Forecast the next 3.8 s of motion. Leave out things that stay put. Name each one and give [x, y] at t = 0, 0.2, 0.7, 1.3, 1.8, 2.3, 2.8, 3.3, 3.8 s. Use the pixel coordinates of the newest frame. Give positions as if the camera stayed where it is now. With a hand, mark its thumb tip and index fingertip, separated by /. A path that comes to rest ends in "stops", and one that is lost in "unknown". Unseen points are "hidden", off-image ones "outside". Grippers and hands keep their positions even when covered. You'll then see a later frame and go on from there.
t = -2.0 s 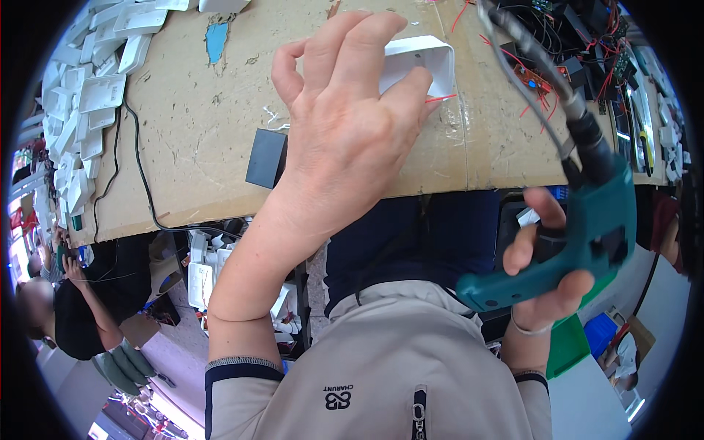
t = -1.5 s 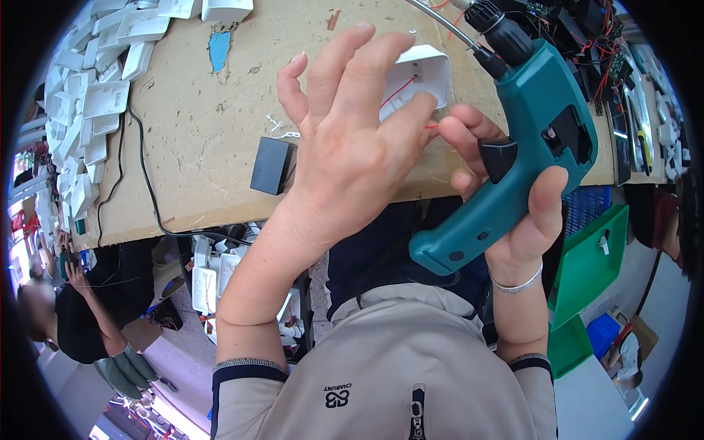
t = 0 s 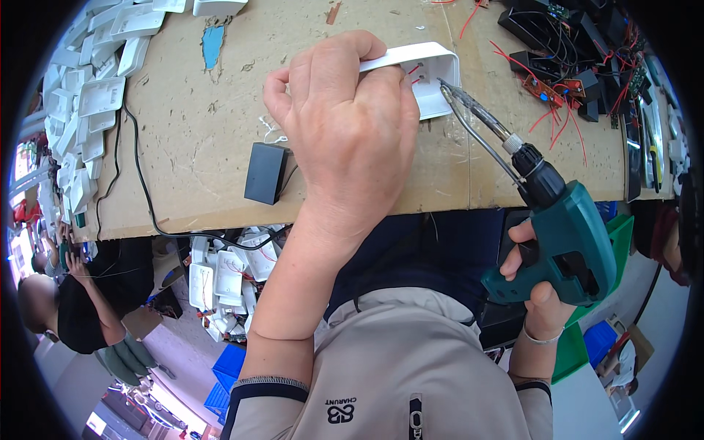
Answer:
teal soldering gun: [565, 233] [562, 230] [560, 221] [562, 218] [563, 219] [562, 224] [570, 255] [612, 258] [640, 231]
white plastic case: [416, 80] [418, 80] [421, 81] [421, 81] [421, 81] [421, 81] [416, 80] [401, 81] [149, 226]
black battery box with wired circuit board: [265, 173] [265, 173] [265, 173] [265, 173] [265, 173] [265, 173] [265, 173] [265, 173] [221, 224]
left hand: [394, 82]/[392, 78] [395, 81]/[393, 77] [394, 83]/[393, 75] [395, 82]/[393, 77] [394, 81]/[392, 76] [394, 79]/[392, 74] [394, 81]/[393, 74] [393, 102]/[363, 45] [124, 254]/[126, 222]
right hand: [545, 293]/[534, 213] [534, 288]/[530, 211] [514, 281]/[530, 206] [516, 274]/[548, 199] [506, 285]/[547, 211] [511, 284]/[538, 207] [525, 312]/[544, 223] [575, 311]/[584, 222] [622, 283]/[600, 196]

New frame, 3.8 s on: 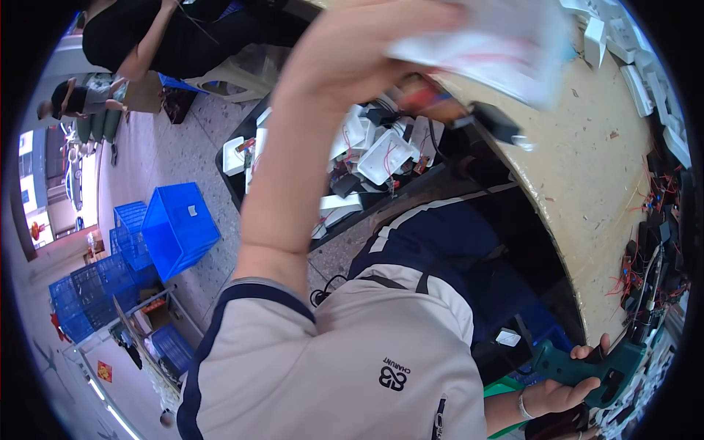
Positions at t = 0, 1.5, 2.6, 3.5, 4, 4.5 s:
teal soldering gun: [616, 365] [611, 345] [590, 370] [596, 367] [599, 365] [597, 361]
white plastic case: hidden outside [618, 219] stops
small brown circuit board with red wires: hidden hidden hidden hidden [659, 133] [594, 92]
left hand: [439, 13]/[444, 6] outside unknown
right hand: [596, 384]/[606, 337] [594, 363]/[606, 328] [577, 382]/[591, 352] [582, 379]/[596, 347] [581, 380]/[600, 343] [583, 374]/[597, 339]

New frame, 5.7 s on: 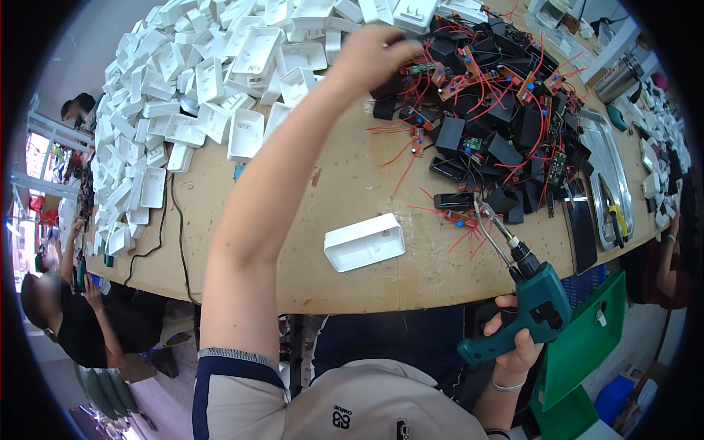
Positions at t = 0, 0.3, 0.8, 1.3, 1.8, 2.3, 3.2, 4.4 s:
teal soldering gun: [540, 301] [540, 303] [538, 306] [546, 315] [535, 314] [530, 316] [449, 298] [463, 285]
small brown circuit board with red wires: [262, 200] [262, 200] [262, 200] [262, 200] [262, 200] [247, 212] [331, 340] hidden
black battery box with wired circuit board: hidden [364, 10] [309, 52] [314, 114] [305, 177] stops
left hand: [419, 54]/[405, 35] outside [291, 50]/[325, 54] [288, 94]/[313, 100] [248, 178]/[245, 185] [250, 184]/[251, 186] [345, 301]/[350, 297] [377, 298]/[380, 295]
right hand: [524, 333]/[524, 285] [526, 335]/[524, 286] [522, 340]/[521, 289] [529, 346]/[527, 298] [522, 348]/[516, 298] [517, 352]/[509, 298] [476, 318]/[421, 283] [484, 311]/[434, 265]

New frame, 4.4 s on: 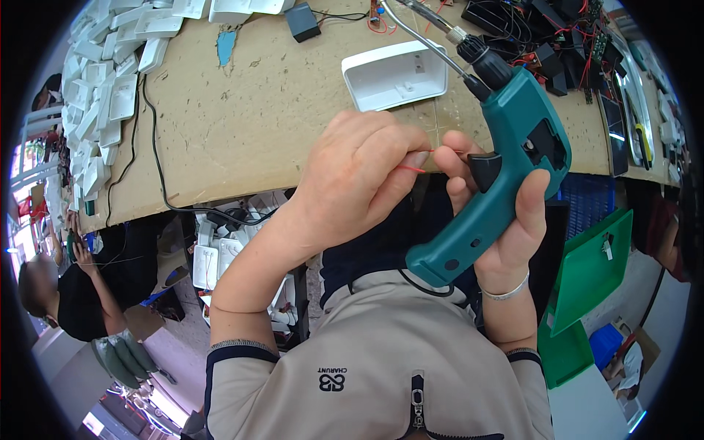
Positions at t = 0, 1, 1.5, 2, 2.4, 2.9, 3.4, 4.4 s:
teal soldering gun: [523, 137] [539, 119] [546, 227] [536, 212] [537, 198] [535, 192] [535, 190] [534, 197]
white plastic case: [395, 76] [403, 74] [409, 73] [411, 74] [412, 73] [414, 73] [414, 73] hidden
left hand: [409, 153]/[416, 145] [398, 97]/[397, 89] [403, 85]/[399, 80] [399, 80]/[397, 74] stops
right hand: [555, 170]/[479, 115] [557, 155]/[502, 98] [525, 275]/[509, 218] [514, 254]/[504, 204] [512, 240]/[506, 193] [507, 236]/[509, 187] [504, 232]/[505, 194] [505, 240]/[512, 187]

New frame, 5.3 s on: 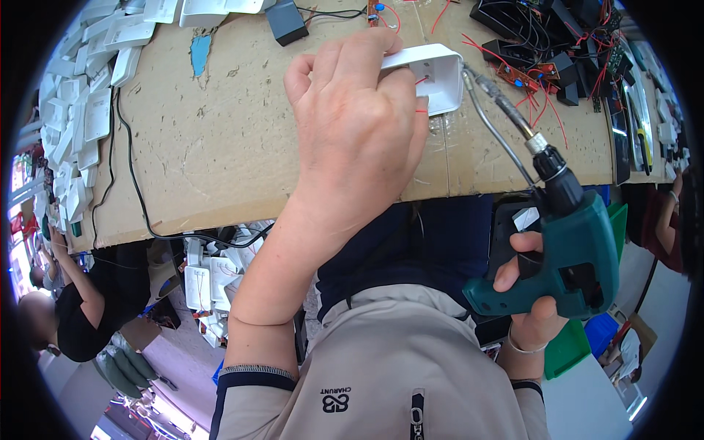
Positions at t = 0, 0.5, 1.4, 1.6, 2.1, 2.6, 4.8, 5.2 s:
teal soldering gun: [577, 247] [581, 236] [607, 186] [577, 156] [564, 147] [612, 242] [551, 208] [552, 212]
white plastic case: [417, 81] [406, 86] [407, 85] [405, 87] [403, 84] [414, 84] [424, 80] [424, 80]
left hand: [404, 96]/[401, 82] [383, 126]/[390, 102] [416, 154]/[429, 140] [418, 161]/[434, 144] [423, 168]/[437, 155] [405, 111]/[405, 101] [402, 82]/[401, 78] unknown
right hand: [544, 307]/[544, 217] [559, 298]/[550, 209] [503, 205]/[543, 122] [479, 181]/[505, 103] [491, 158]/[509, 124] [537, 265]/[585, 192] [510, 250]/[521, 201] [504, 253]/[527, 202]

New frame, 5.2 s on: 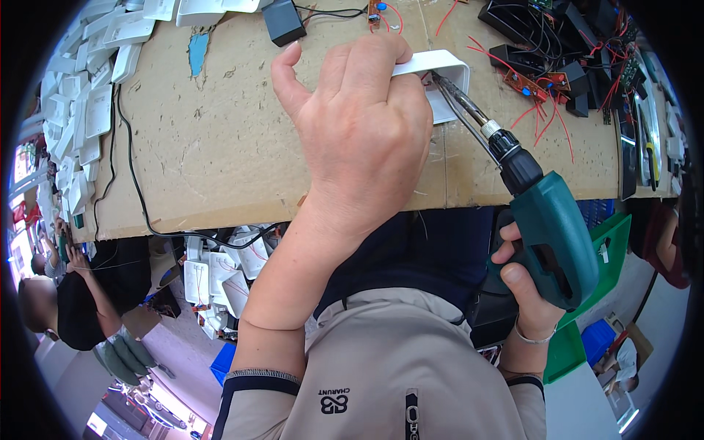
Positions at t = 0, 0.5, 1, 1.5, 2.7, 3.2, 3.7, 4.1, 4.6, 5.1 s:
teal soldering gun: [551, 229] [550, 230] [549, 238] [547, 231] [595, 305] [571, 355] [565, 347] [588, 302] [603, 257] [604, 267]
white plastic case: [424, 87] [425, 87] [425, 87] [424, 87] [420, 100] [548, 253] [544, 298] hidden hidden hidden
small brown circuit board with red wires: hidden hidden hidden hidden [393, 164] [506, 284] [532, 311] hidden hidden hidden
white plastic case: hidden hidden hidden hidden outside outside outside outside outside [424, 124]
right hand: [499, 268]/[526, 216] [496, 269]/[534, 215] [496, 273]/[530, 219] [494, 269]/[527, 215] [564, 343]/[571, 277] [561, 382]/[593, 334] [555, 369]/[584, 326] [575, 332]/[601, 270] [583, 298]/[599, 217] [584, 312]/[602, 225]

